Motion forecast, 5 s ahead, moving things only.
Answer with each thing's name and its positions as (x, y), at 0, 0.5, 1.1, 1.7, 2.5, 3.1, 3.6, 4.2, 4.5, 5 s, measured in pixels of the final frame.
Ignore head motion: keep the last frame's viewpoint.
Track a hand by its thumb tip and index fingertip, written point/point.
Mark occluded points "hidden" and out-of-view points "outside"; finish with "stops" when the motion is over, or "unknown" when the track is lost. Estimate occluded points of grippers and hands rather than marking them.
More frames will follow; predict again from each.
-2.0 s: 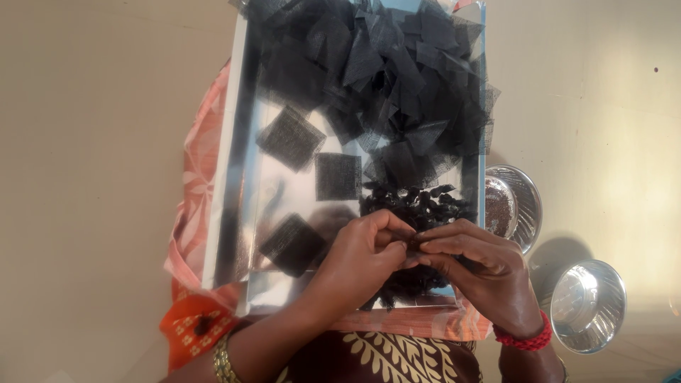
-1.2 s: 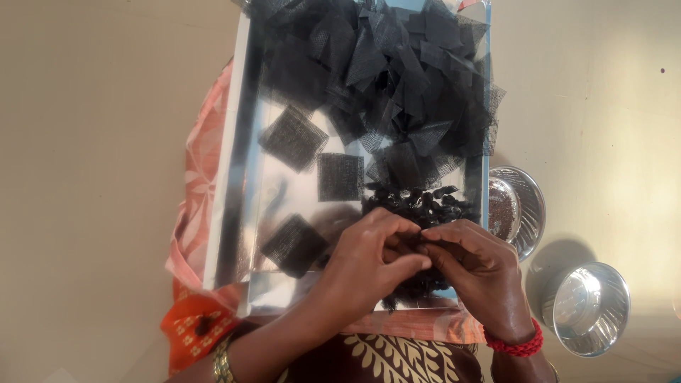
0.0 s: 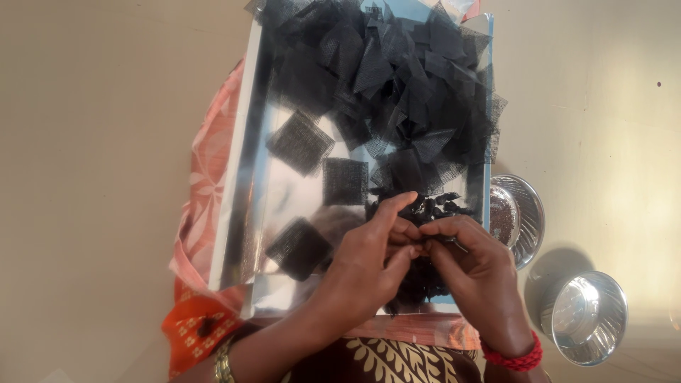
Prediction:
black mesh piece: (422, 242) (424, 239) (434, 236) (420, 238) (427, 239) (431, 244) (412, 254) (432, 257) (430, 255) (438, 255)
left hand: (411, 250)/(412, 193) (424, 246)/(418, 222) (425, 246)/(432, 231) (414, 235)/(421, 229) (422, 253)/(421, 227) (422, 257)/(422, 242) (416, 257)/(413, 235) (426, 272)/(425, 254) (424, 268)/(423, 240) (431, 272)/(431, 255)
right hand: (432, 246)/(425, 232) (432, 249)/(426, 236) (446, 246)/(438, 234) (430, 253)/(426, 230) (441, 241)/(433, 223) (442, 246)/(441, 217) (425, 272)/(405, 226) (441, 259)/(444, 228) (438, 257)/(438, 228) (439, 262)/(441, 230)

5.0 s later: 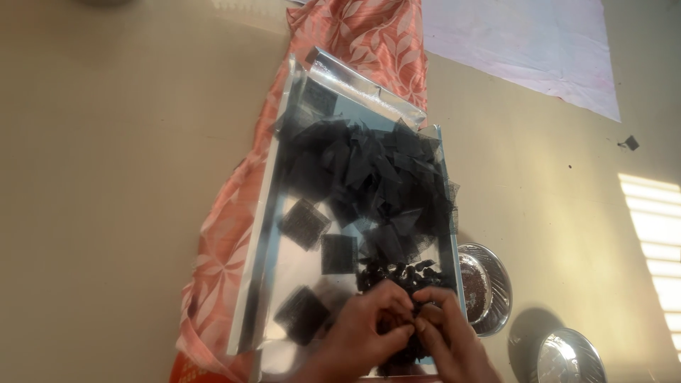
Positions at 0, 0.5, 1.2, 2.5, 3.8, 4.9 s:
black mesh piece: hidden hidden (379, 244) (386, 271) (422, 257) (353, 226)
flat black mesh square: hidden hidden hidden (365, 266) hidden (298, 287)
left hand: (411, 331)/(410, 315) (408, 332)/(413, 318) (383, 301)/(388, 294) (351, 265)/(355, 257) (402, 312)/(403, 304) (355, 294)/(353, 278)
right hand: (418, 322)/(417, 292) (419, 269)/(414, 252) (376, 260)/(381, 247) (411, 275)/(406, 274) (445, 268)/(438, 266) (359, 228)/(356, 219)

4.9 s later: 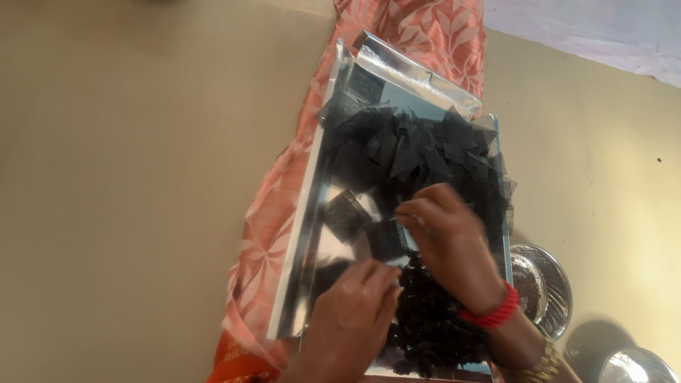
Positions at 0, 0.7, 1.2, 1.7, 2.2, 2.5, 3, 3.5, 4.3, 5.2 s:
black mesh piece: (396, 220) (446, 287) (441, 304) (438, 304) (437, 296) (437, 303) (433, 301) (439, 301) (440, 301) (435, 305)
left hand: (397, 289)/(395, 273) (441, 278)/(452, 277) (431, 296)/(444, 294) (431, 295)/(444, 289) (430, 296)/(443, 288) (432, 298)/(446, 292) (429, 299)/(445, 295) (429, 298)/(443, 291) (429, 294)/(443, 284) (431, 303)/(443, 298)
right hand: (402, 222)/(399, 213) (463, 299)/(452, 292) (489, 303)/(488, 291) (502, 304)/(499, 295) (538, 292)/(534, 282) (465, 304)/(452, 293) (462, 306)/(448, 296) (526, 294)/(515, 284) (486, 325)/(480, 298) (451, 315)/(450, 301)

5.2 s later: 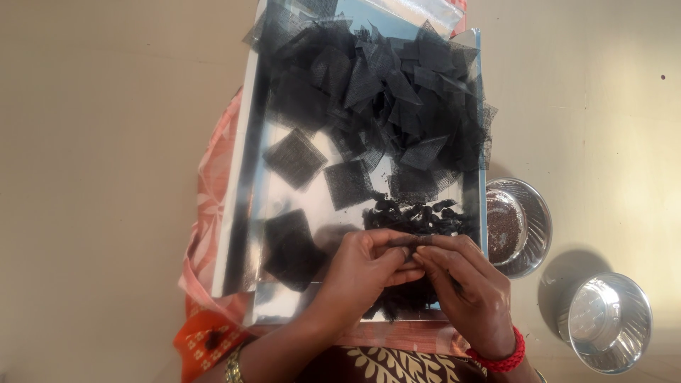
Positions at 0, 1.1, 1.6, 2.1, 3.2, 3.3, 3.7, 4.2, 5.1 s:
black mesh piece: (410, 249) (419, 258) (417, 248) (430, 250) (424, 249) (422, 250) (429, 256) (419, 266) (429, 281)
left hand: (406, 247)/(420, 242) (413, 258)/(417, 249) (415, 262)/(415, 224) (420, 257)/(422, 239) (418, 251)/(415, 250) (421, 255)/(415, 251) (418, 259)/(423, 254) (413, 268)/(418, 257) (424, 303)/(419, 297)
right hand: (425, 259)/(425, 244) (430, 262)/(425, 242) (427, 255)/(424, 247) (437, 256)/(433, 246) (436, 253)/(426, 241) (431, 255)/(425, 239) (444, 259)/(435, 250) (435, 274)/(422, 260) (440, 272)/(434, 257)

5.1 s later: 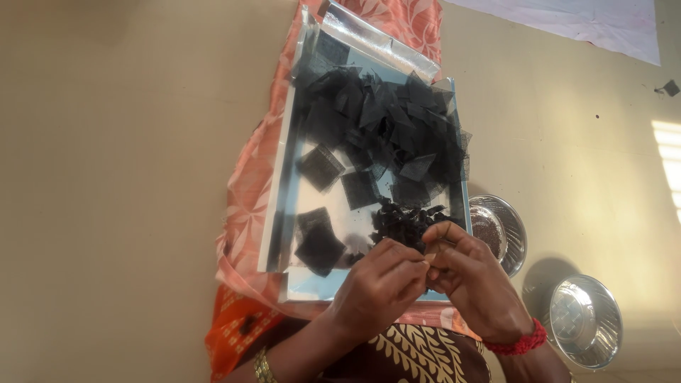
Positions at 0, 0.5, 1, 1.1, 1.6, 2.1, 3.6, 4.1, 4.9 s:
black mesh piece: (428, 261) (415, 269) (422, 259) (413, 265) (425, 264) (406, 269) hidden hidden hidden
black mesh piece: hidden hidden hidden hidden hidden hidden (407, 176) (396, 236) (414, 251)
left hand: (425, 278)/(421, 273) (415, 274)/(416, 267) (417, 274)/(413, 259) (412, 270)/(406, 254) (421, 277)/(418, 270) (413, 273)/(403, 261) (397, 243)/(399, 241) (390, 227)/(394, 225) (407, 242)/(411, 236)
right hand: (436, 254)/(431, 242) (440, 280)/(413, 242) (434, 261)/(429, 254) (436, 265)/(441, 232) (432, 273)/(431, 248) (423, 290)/(413, 248) (411, 168)/(411, 164) (409, 261)/(411, 235) (467, 257)/(466, 250)

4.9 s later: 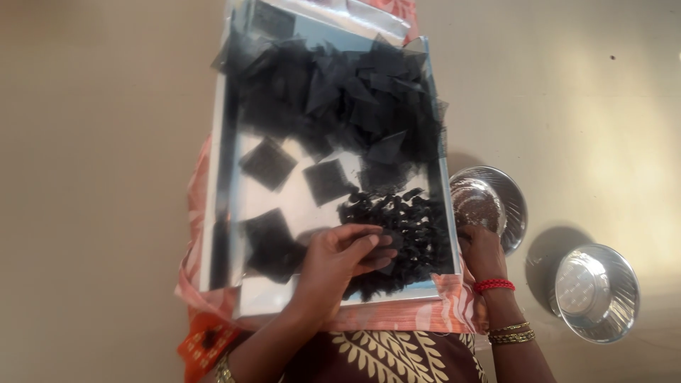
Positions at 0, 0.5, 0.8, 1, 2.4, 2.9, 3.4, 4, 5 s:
right hand: (458, 237)/(456, 229) (473, 236)/(470, 230) (477, 227)/(472, 221) (475, 216)/(467, 207) (412, 234)/(398, 227) (495, 206)/(497, 199) (387, 254)/(380, 238) (381, 247)/(385, 240) (397, 271)/(392, 243)

